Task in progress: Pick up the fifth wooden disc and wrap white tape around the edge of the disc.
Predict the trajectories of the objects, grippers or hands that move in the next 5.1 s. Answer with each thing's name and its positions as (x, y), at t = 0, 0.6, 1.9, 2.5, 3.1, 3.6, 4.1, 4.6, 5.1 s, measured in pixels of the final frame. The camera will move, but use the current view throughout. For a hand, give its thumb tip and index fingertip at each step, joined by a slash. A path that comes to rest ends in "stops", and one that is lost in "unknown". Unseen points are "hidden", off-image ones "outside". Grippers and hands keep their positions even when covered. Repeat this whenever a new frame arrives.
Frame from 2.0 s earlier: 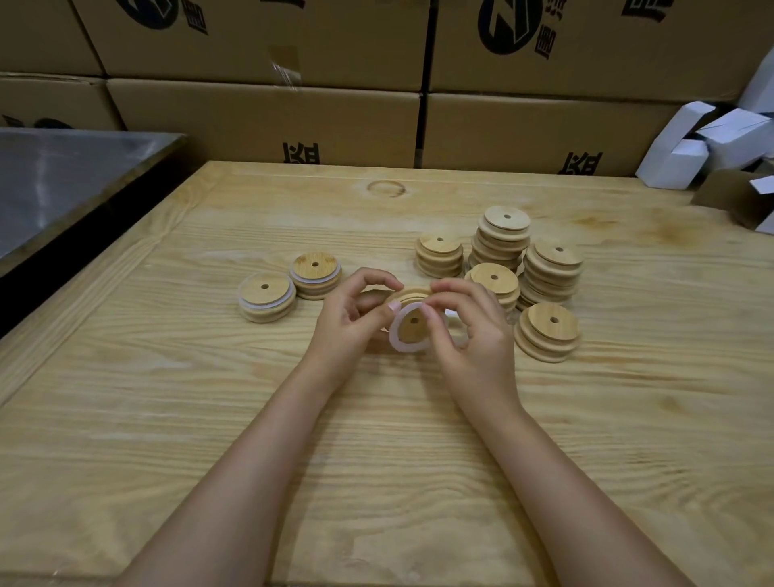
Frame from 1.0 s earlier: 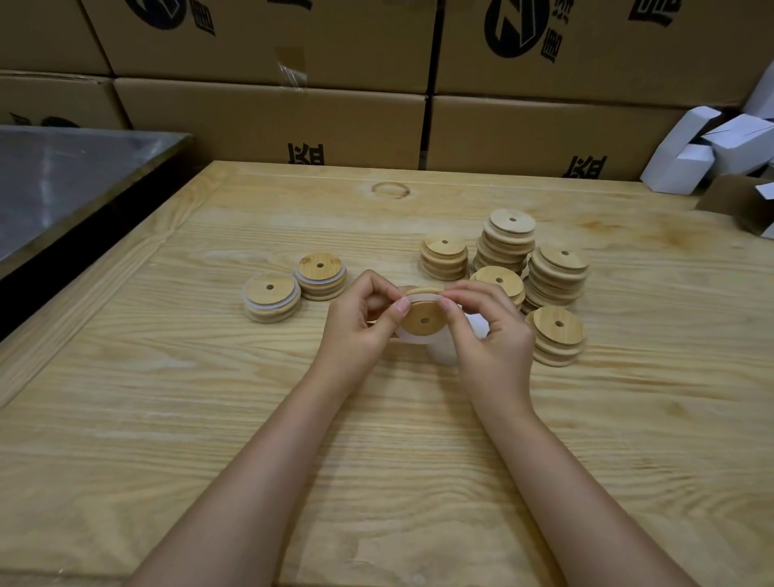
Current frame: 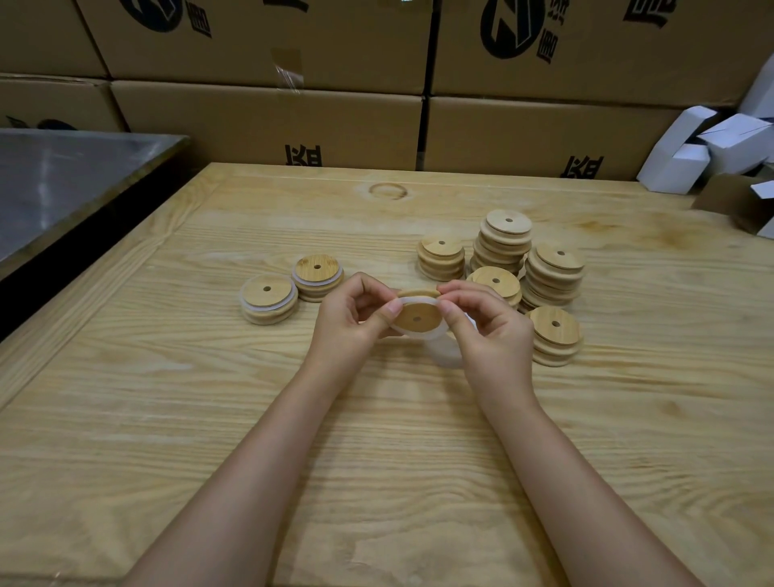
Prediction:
round wooden disc: (417, 313) (418, 313) (410, 309) (401, 301) (407, 320) (402, 308) (400, 310) stops
white tape ring: (417, 317) (418, 318) (410, 310) (402, 303) (407, 321) (402, 309) (401, 313) stops
left hand: (396, 305)/(391, 304) (395, 304)/(392, 302) (396, 297)/(397, 286) (385, 290)/(391, 285) (400, 311)/(404, 297) (403, 312)/(388, 298) (390, 307)/(386, 292) (400, 312)/(394, 297) (401, 309)/(397, 297)
right hand: (442, 306)/(439, 305) (441, 302)/(440, 300) (434, 302)/(436, 299) (431, 299)/(432, 300) (427, 308)/(431, 304) (412, 317)/(426, 303) (431, 306)/(433, 311) (428, 308)/(429, 307) (425, 310)/(426, 307)

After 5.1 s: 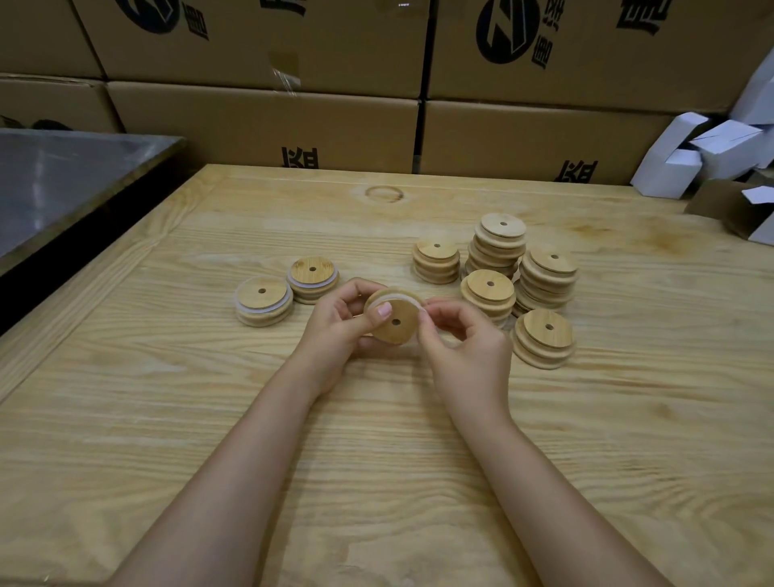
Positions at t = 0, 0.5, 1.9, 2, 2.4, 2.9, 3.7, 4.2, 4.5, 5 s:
round wooden disc: (394, 317) (391, 317) (383, 321) (380, 324) (376, 332) (369, 333) (371, 337) (375, 312) (335, 284) (256, 284)
white tape ring: (394, 320) (392, 318) (384, 328) (381, 332) (374, 336) (369, 335) (366, 340) (376, 320) (335, 291) (257, 292)
left hand: (395, 312)/(391, 300) (383, 305)/(390, 295) (381, 300)/(396, 290) (384, 306)/(397, 293) (382, 320)/(400, 296) (376, 320)/(394, 298) (379, 322)/(393, 296) (368, 304)/(376, 265) (333, 287)/(329, 252) (247, 275)/(224, 255)
right hand: (419, 313)/(420, 311) (418, 310)/(416, 307) (423, 319)/(421, 317) (420, 318)/(418, 321) (412, 325)/(403, 328) (419, 333)/(402, 324) (400, 333)/(397, 340) (411, 329)/(413, 322) (433, 320)/(425, 319) (437, 319)/(428, 317)

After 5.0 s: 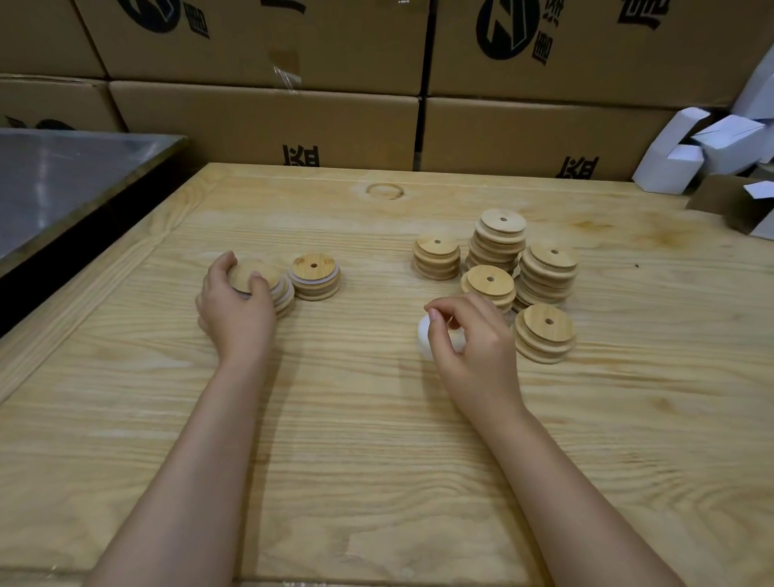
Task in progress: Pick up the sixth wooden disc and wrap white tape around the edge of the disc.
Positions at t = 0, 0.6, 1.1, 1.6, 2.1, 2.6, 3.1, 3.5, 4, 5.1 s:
round wooden disc: (487, 282) (487, 282) (491, 288) (394, 302) (386, 305) (392, 304) (407, 308) (416, 310) (415, 312) (412, 304)
white tape ring: hidden hidden hidden hidden (447, 324) (446, 319) (407, 323) (415, 316) (416, 316) (412, 309)
left hand: (249, 272)/(227, 251) (299, 266)/(285, 237) (321, 285)/(333, 278) (386, 289)/(397, 277) (381, 302)/(382, 276) (384, 302)/(390, 270) (397, 300)/(397, 289) (409, 301)/(410, 296) (404, 298)/(402, 301) (388, 295)/(383, 299)
right hand: (437, 314)/(429, 311) (495, 310)/(516, 270) (506, 310)/(505, 283) (416, 315)/(406, 296) (466, 316)/(466, 297) (460, 304)/(459, 299) (426, 312)/(426, 308) (439, 302)/(437, 297) stops

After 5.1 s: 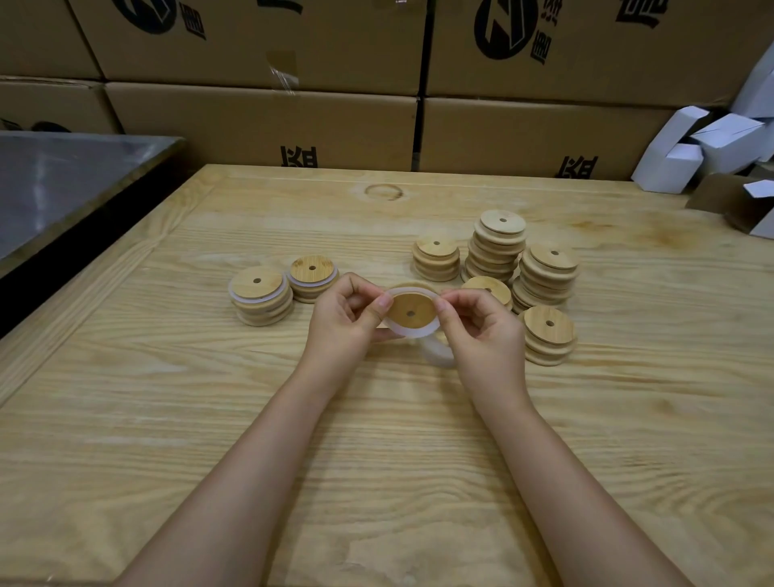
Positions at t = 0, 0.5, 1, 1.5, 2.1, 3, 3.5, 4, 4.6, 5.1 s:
round wooden disc: (411, 307) (401, 302) (420, 306) (408, 300) (407, 322) (396, 313) (398, 317) (395, 314) (389, 308) (384, 317)
white tape ring: (411, 312) (402, 304) (420, 308) (408, 302) (407, 324) (397, 315) (398, 319) (396, 317) (391, 309) (385, 322)
left hand: (387, 298)/(382, 302) (373, 289)/(371, 298) (398, 305)/(405, 296) (384, 300)/(395, 294) (404, 312)/(411, 304) (396, 306)/(396, 298) (391, 308)/(393, 294) (384, 304)/(387, 291) (377, 295)/(382, 286) (378, 295)/(388, 290)
right hand: (436, 301)/(437, 300) (431, 298)/(429, 300) (443, 294)/(445, 295) (438, 296)/(438, 303) (432, 300)/(433, 301) (425, 306)/(426, 306) (422, 313)/(421, 310) (421, 307)/(422, 306) (419, 312)/(420, 313) (419, 317)/(415, 315)

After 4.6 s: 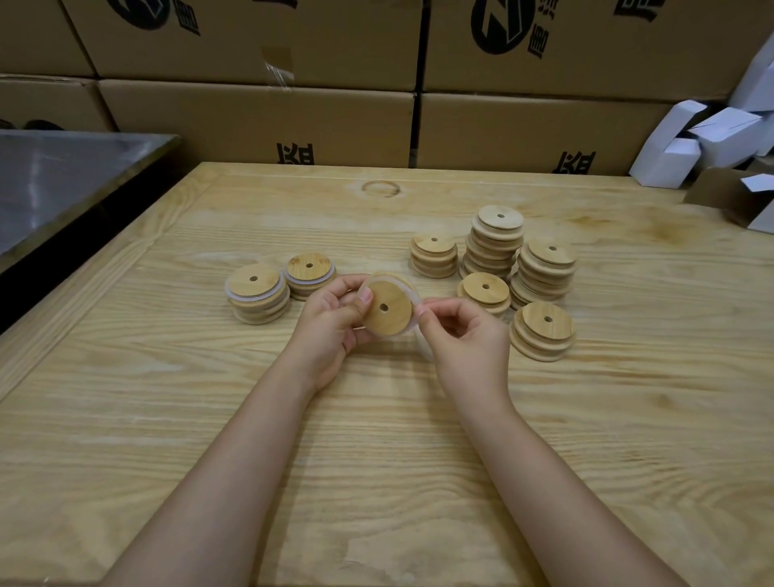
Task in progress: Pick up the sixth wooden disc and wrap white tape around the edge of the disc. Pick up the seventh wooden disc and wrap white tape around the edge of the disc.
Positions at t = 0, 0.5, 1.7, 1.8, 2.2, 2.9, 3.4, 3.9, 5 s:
round wooden disc: (387, 305) (382, 314) (307, 262) (259, 259) (157, 298) (216, 311) (206, 316) stops
round wooden disc: (544, 323) (544, 323) (544, 323) (544, 323) (544, 323) (544, 323) (541, 317) (423, 311) (383, 306)
white tape ring: (389, 306) (383, 319) (308, 265) (259, 262) (152, 303) (229, 317) (208, 323) stops
left hand: (374, 292)/(380, 283) (376, 292)/(386, 287) (286, 257)/(283, 241) (239, 259)/(230, 239) (135, 305)/(120, 293) (191, 310)/(168, 302) (315, 276)/(327, 271) (385, 287)/(398, 285) (379, 302)/(387, 277)
right hand: (417, 309)/(418, 310) (417, 314)/(413, 312) (398, 330)/(396, 298) (398, 331)/(393, 303) (400, 330)/(392, 317) (479, 296)/(477, 283) (515, 314)/(567, 293) (401, 322)/(429, 272) (449, 306)/(454, 311)

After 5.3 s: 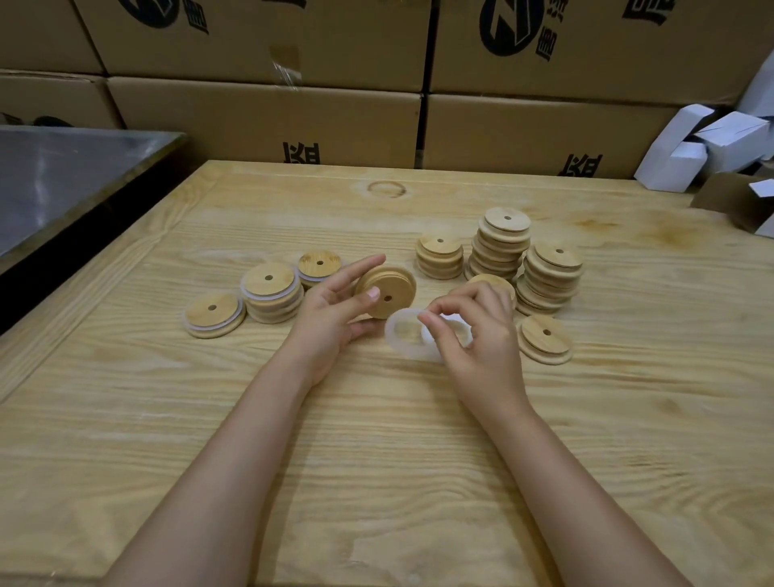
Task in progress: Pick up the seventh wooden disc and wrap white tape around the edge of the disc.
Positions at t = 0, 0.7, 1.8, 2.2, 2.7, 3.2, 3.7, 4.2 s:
round wooden disc: (387, 293) (378, 298) (411, 315) (414, 315) (414, 321) (415, 319) (415, 315) (418, 311)
white tape ring: (414, 333) (450, 327) (411, 315) (418, 316) (416, 322) (418, 319) (416, 314) (417, 310)
left hand: (382, 294)/(387, 258) (368, 284)/(374, 262) (415, 302)/(421, 289) (407, 299)/(403, 300) (409, 299)/(399, 293) (401, 298)/(395, 295) (399, 302)/(388, 303) (395, 297)/(388, 297)
right hand: (424, 310)/(427, 317) (474, 305)/(476, 313) (429, 299)/(428, 292) (437, 300)/(437, 295) (438, 300)/(438, 297) (442, 299)/(440, 296) (440, 297)/(438, 294) (443, 293)/(441, 293)

